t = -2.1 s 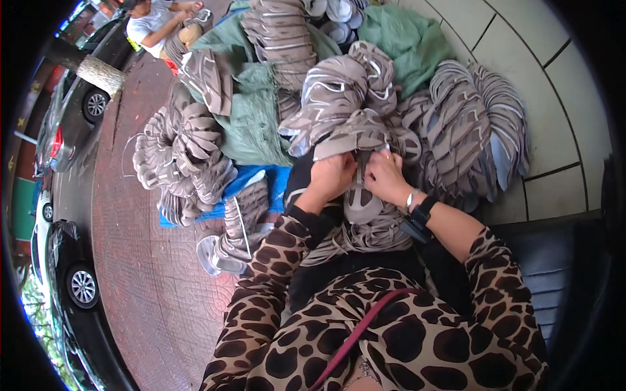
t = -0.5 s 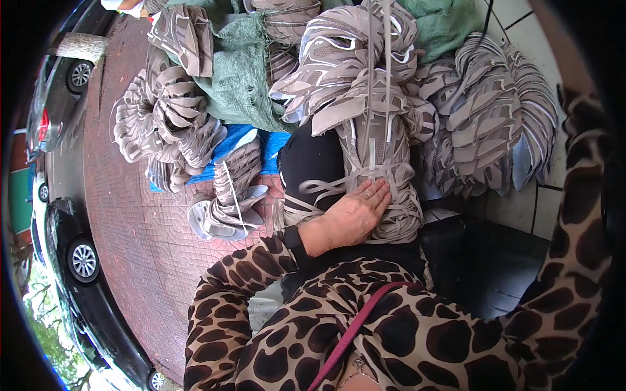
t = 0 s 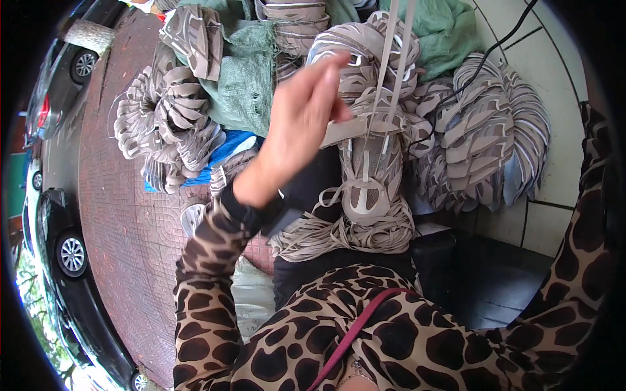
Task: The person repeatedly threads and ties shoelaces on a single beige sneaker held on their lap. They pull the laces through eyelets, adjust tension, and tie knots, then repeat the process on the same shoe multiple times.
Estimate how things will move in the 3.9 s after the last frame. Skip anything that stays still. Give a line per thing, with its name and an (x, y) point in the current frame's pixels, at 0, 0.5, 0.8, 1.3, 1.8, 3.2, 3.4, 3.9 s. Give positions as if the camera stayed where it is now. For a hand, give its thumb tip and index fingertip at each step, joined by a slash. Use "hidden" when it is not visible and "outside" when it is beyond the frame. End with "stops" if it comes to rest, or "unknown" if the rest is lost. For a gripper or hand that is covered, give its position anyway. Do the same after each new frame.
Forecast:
beige flat shoelace: (387, 83) (375, 113) (365, 152) (379, 155) (377, 148) (383, 124) (380, 143) (378, 140)
left hand: (343, 77)/(359, 68) (373, 32)/(385, 51) (404, 50)/(394, 55) (366, 179)/(367, 174) (363, 226)/(377, 204) (350, 188)/(350, 177) (351, 183)/(349, 175) (349, 177)/(345, 179)

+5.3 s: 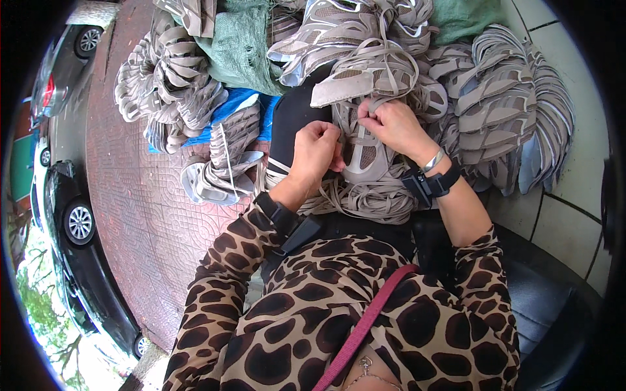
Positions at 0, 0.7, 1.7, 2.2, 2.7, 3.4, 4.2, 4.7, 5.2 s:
beige flat shoelace: (379, 93) (381, 93) (376, 90) (426, 75) (329, 42) (277, 79) (369, 151) (378, 126) (378, 122)
left hand: (340, 130)/(341, 134) (345, 133)/(342, 139) (362, 162)/(347, 150) (347, 111)/(354, 89) (331, 50)/(349, 82) outside (91, 99)/(99, 88) (120, 198)/(122, 193) (178, 157)/(184, 150)
right hand: (362, 120)/(365, 117) (361, 122)/(364, 119) (364, 100)/(368, 103) unknown

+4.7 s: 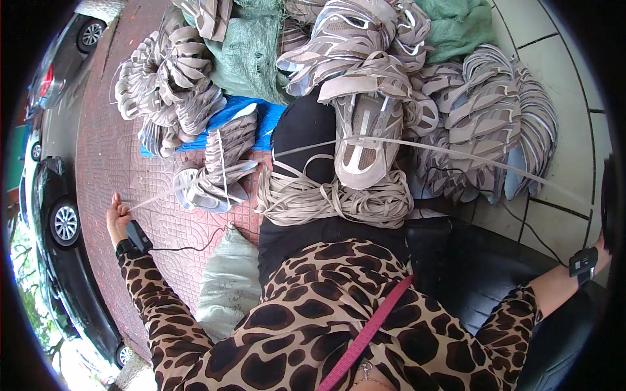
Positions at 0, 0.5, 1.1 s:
left hand: (113, 195)/(116, 190) (182, 155)/(188, 149) (324, 146)/(326, 134)

